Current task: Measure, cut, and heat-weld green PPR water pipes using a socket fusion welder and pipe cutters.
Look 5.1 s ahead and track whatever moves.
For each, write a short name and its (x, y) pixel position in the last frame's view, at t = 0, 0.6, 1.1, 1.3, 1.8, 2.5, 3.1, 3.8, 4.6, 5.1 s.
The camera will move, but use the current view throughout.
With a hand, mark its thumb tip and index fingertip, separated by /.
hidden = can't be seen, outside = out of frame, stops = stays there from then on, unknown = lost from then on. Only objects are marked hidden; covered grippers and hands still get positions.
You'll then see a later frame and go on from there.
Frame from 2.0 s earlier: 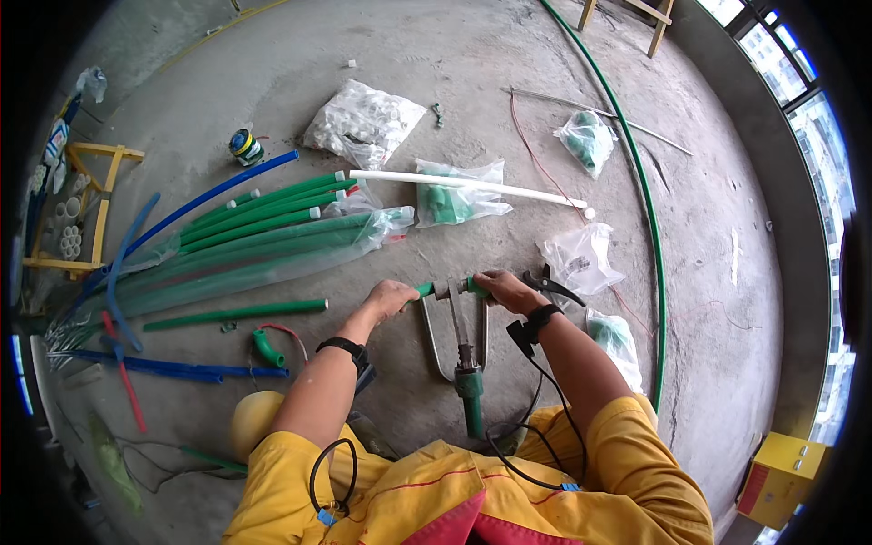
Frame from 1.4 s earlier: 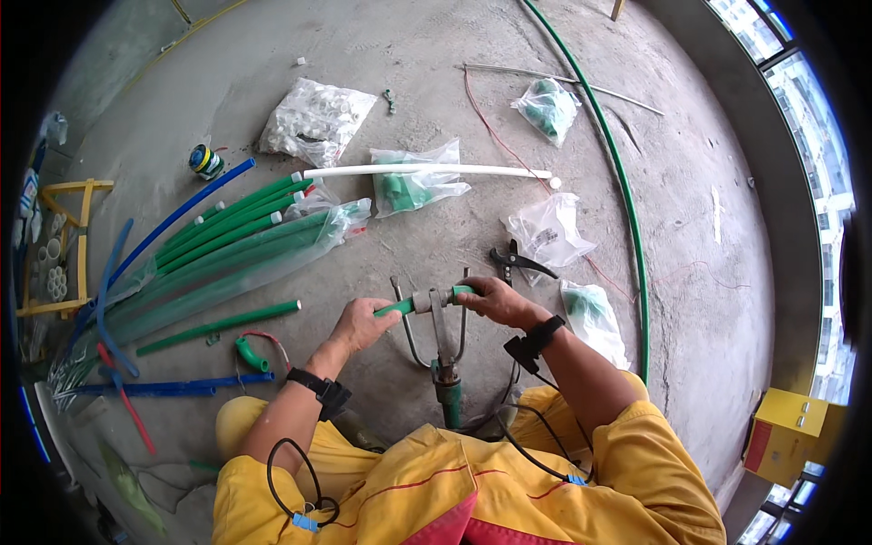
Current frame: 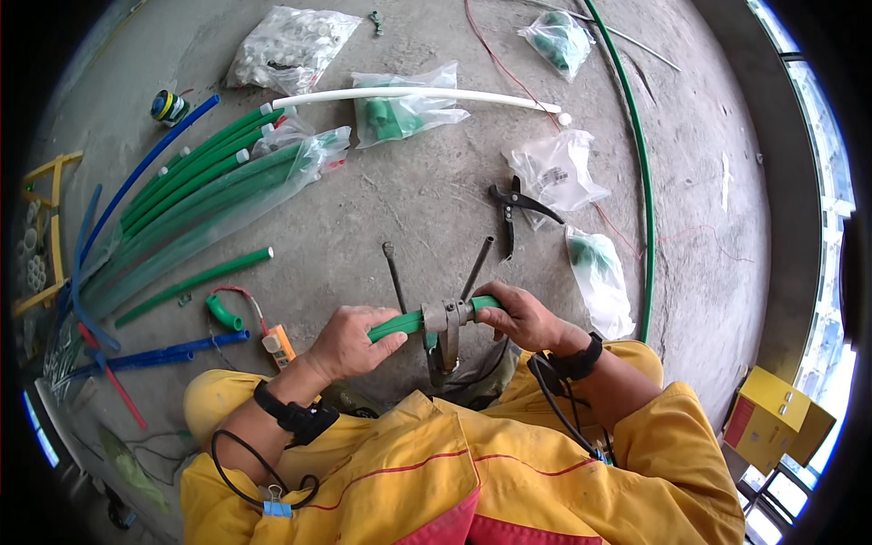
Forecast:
short green PPR pipe: (395, 326) (402, 332) (397, 334) (402, 340) (404, 342) (404, 341) (407, 343) (405, 341) (405, 339) (405, 330)
green PPR elbow fitting: (485, 307) (486, 313) (490, 326) (489, 329) (487, 330) (485, 331) (487, 333) (491, 335) (487, 333) (485, 321)
left hand: (405, 336)/(399, 323) (411, 344)/(405, 332) (405, 344)/(399, 334) (414, 349)/(408, 338) (417, 350)/(409, 339) (420, 350)/(413, 337) (423, 351)/(415, 337) (418, 350)/(396, 351) (418, 347)/(397, 349) (416, 338)/(397, 344)
right hand: (480, 313)/(475, 304) (483, 311)/(478, 315) (483, 298)/(479, 330) (482, 307)/(477, 332) (481, 307)/(483, 334) (479, 307)/(485, 332) (481, 309)/(475, 322) (483, 335)/(475, 330) (485, 309)/(484, 332) (482, 294)/(481, 318)

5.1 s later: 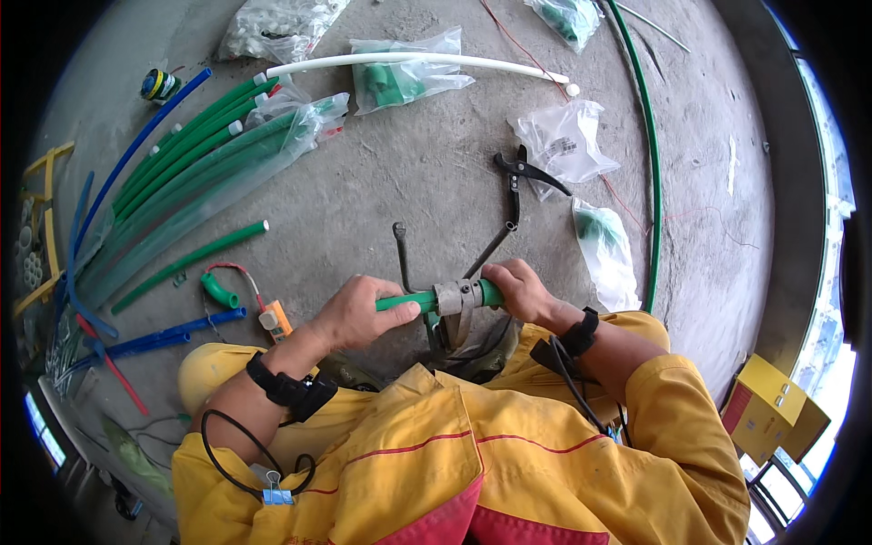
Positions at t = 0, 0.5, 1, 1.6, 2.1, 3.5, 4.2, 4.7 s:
short green PPR pipe: (406, 302) (410, 302) (412, 299) (403, 285) (402, 278) (395, 308) (401, 298) (404, 275)
green PPR elbow fitting: (490, 292) (490, 290) (493, 287) (486, 277) (488, 274) (484, 297) (493, 289) (495, 264)
left hand: (418, 310)/(398, 317) (422, 310)/(404, 316) (422, 307)/(408, 308) (414, 298)/(399, 295) (413, 278)/(393, 292) (408, 324)/(400, 314) (413, 301)/(399, 307) (412, 284)/(401, 285)
right hand: (488, 264)/(486, 289) (488, 289)/(480, 281) (490, 261)/(487, 279) (487, 260)/(486, 277) (490, 251)/(488, 276) (481, 320)/(478, 292) (486, 310)/(483, 282) (492, 289)/(484, 256)

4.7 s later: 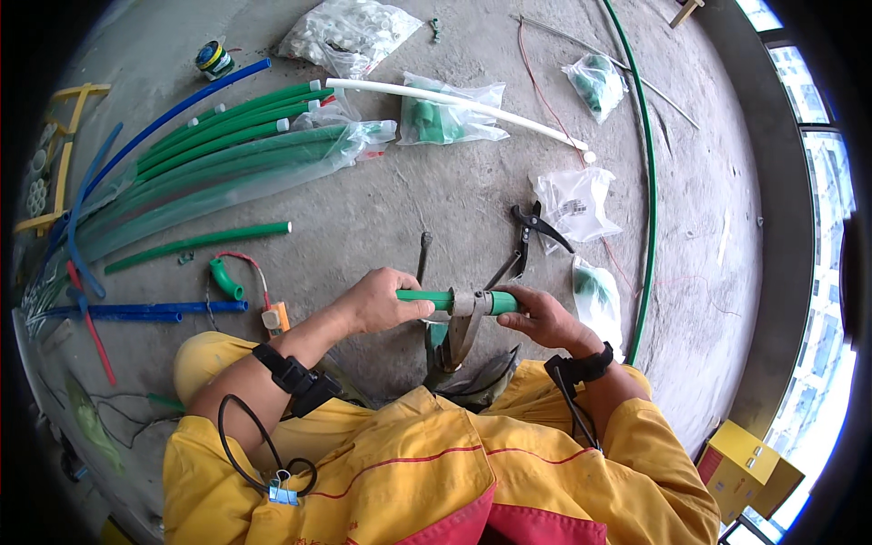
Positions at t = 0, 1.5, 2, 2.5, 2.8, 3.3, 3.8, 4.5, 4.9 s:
short green PPR pipe: (424, 298) (426, 304) (424, 305) (424, 304) (424, 304) (424, 309) (423, 309) (421, 280) (418, 277)
green PPR elbow fitting: (504, 302) (504, 303) (504, 304) (504, 304) (504, 304) (502, 313) (500, 313) (502, 293) (497, 284)
left hand: (431, 307)/(418, 307) (432, 287)/(426, 316) (430, 288)/(425, 315) (431, 288)/(425, 314) (429, 289)/(424, 313) (435, 313)/(421, 321) (434, 311)/(421, 319) (420, 258)/(416, 287) (421, 271)/(412, 285)
right hand: (500, 323)/(495, 294) (497, 322)/(493, 295) (496, 323)/(493, 296) (497, 322)/(493, 295) (496, 322)/(492, 295) (492, 330)/(494, 305) (490, 330)/(493, 303) (490, 317)/(494, 287) (493, 298)/(492, 281)

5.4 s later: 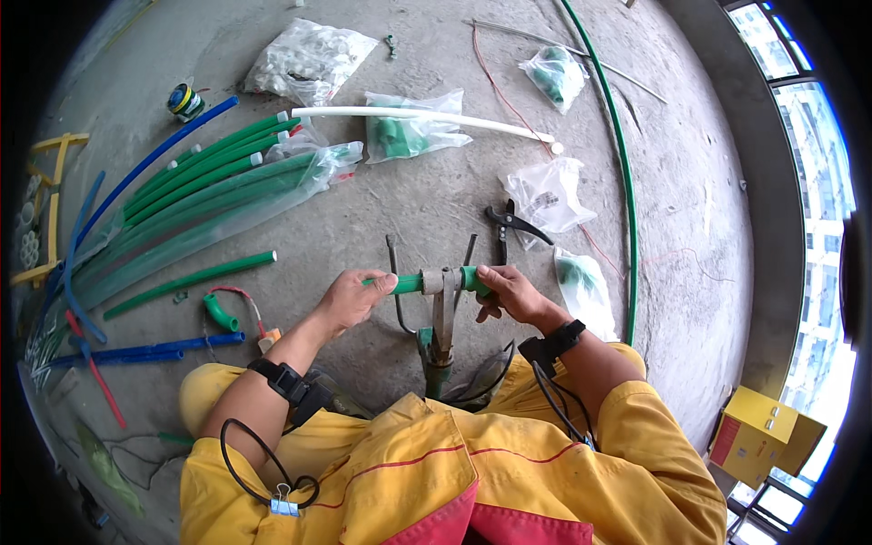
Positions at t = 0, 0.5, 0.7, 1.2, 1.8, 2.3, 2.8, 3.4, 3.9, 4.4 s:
socket fusion welder with green handle and metal stand: (440, 346) (432, 304) stops
short green PPR pipe: (396, 283) (375, 237) (381, 236) (377, 235) (367, 275) (407, 331) (401, 360) (411, 425) (412, 426) (404, 394)
green PPR elbow fitting: (476, 279) (434, 309) (399, 369) (397, 363) (471, 292) (479, 323) (476, 354) (473, 423) (468, 425) (467, 393)
left hand: (395, 276)/(396, 288) (377, 225)/(370, 243) (379, 223)/(378, 237) (378, 225)/(369, 242) (344, 265)/(359, 289) (388, 325)/(401, 334) (407, 360)/(405, 353) (430, 436)/(425, 412) (428, 438)/(423, 417) (420, 422)/(416, 371)
right hand: (482, 269)/(477, 293) (437, 319)/(434, 296) (404, 384)/(394, 356) (402, 378)/(396, 353) (457, 319)/(448, 298) (472, 351)/(468, 307) (470, 378)/(466, 333) (466, 450)/(458, 402) (460, 450)/(453, 403) (457, 420)/(451, 373)

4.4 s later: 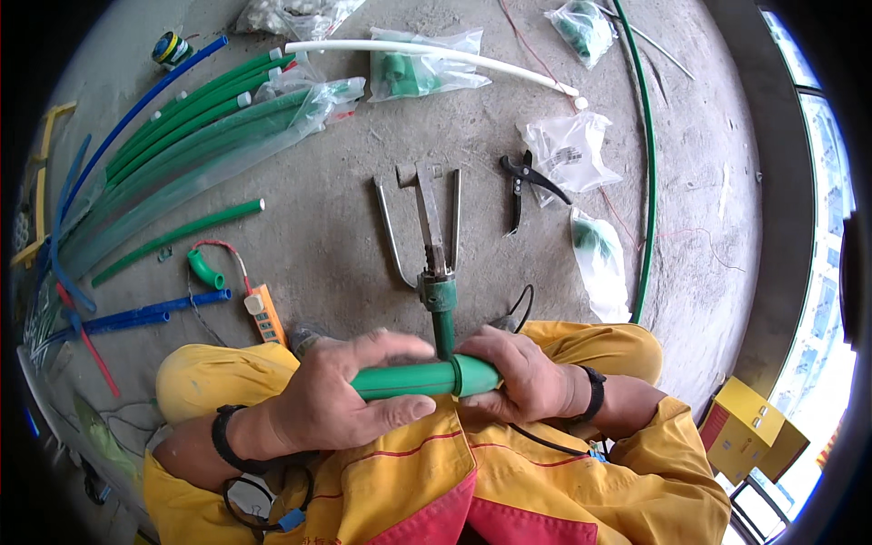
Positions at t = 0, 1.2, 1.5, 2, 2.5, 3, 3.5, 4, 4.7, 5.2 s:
short green PPR pipe: (403, 380) (447, 342) (448, 378) (446, 381) (456, 366) (452, 382) (463, 353) (455, 362) (451, 373) (410, 315)
green PPR elbow fitting: (476, 376) (382, 351) (392, 383) (390, 386) (391, 368) (398, 389) (406, 357) (393, 360) (398, 373) (385, 321)
left hand: (422, 415)/(418, 351) (403, 357)/(406, 327) (409, 386)/(411, 366) (409, 388)/(413, 364) (419, 386)/(416, 346) (416, 393)/(423, 366) (418, 371)/(433, 320) (404, 376)/(406, 354) (412, 371)/(403, 360) (393, 351)/(393, 301)
right hand: (462, 406)/(458, 351) (470, 357)/(460, 328) (454, 403)/(446, 374) (454, 404)/(445, 370) (462, 392)/(460, 361) (459, 404)/(454, 371) (464, 378)/(455, 343) (462, 385)/(456, 344) (456, 395)/(453, 359) (435, 332)/(437, 311)

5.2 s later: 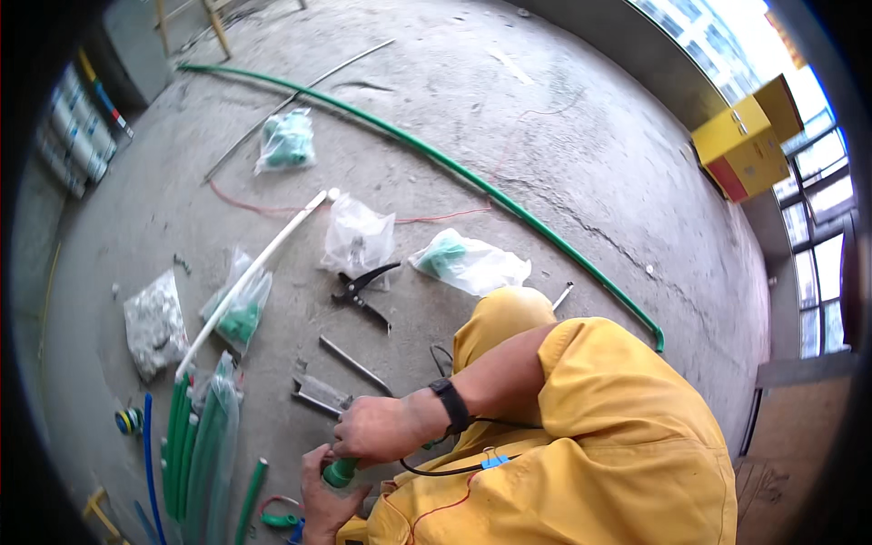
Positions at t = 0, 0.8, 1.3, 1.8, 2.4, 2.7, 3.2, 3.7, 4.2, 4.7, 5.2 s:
short green PPR pipe: (346, 461) (270, 416) (242, 428) (248, 432) (279, 425) (285, 438) (231, 442) (323, 448) (278, 469) (282, 472) (305, 474)
green PPR elbow fitting: (335, 476) (282, 456) (253, 463) (256, 466) (275, 454) (285, 466) (241, 477) (316, 488) (313, 437) (314, 438) (319, 432)
black pipe cutter: (354, 287) (358, 284) (314, 309) (343, 448) (303, 441) (309, 452) (291, 450) (280, 383) (299, 372) (292, 386) (299, 374)
left hand: (364, 483)/(336, 459) (293, 452)/(265, 433) (258, 446)/(242, 440) (263, 449)/(242, 447) (284, 447)/(274, 442) (264, 451)/(278, 447) (221, 461)/(240, 468) (326, 477)/(308, 466) (327, 460)/(299, 439) (270, 479)/(288, 441) (310, 490)/(303, 441)
right hand: (362, 459)/(352, 448) (381, 315)/(374, 262) (349, 337)/(349, 308) (389, 460)/(360, 449) (335, 456)/(312, 437) (324, 458)/(319, 450) (320, 445)/(321, 452) (294, 415)/(289, 410) (318, 415)/(310, 410) (313, 428)/(308, 418) (314, 421)/(306, 414)

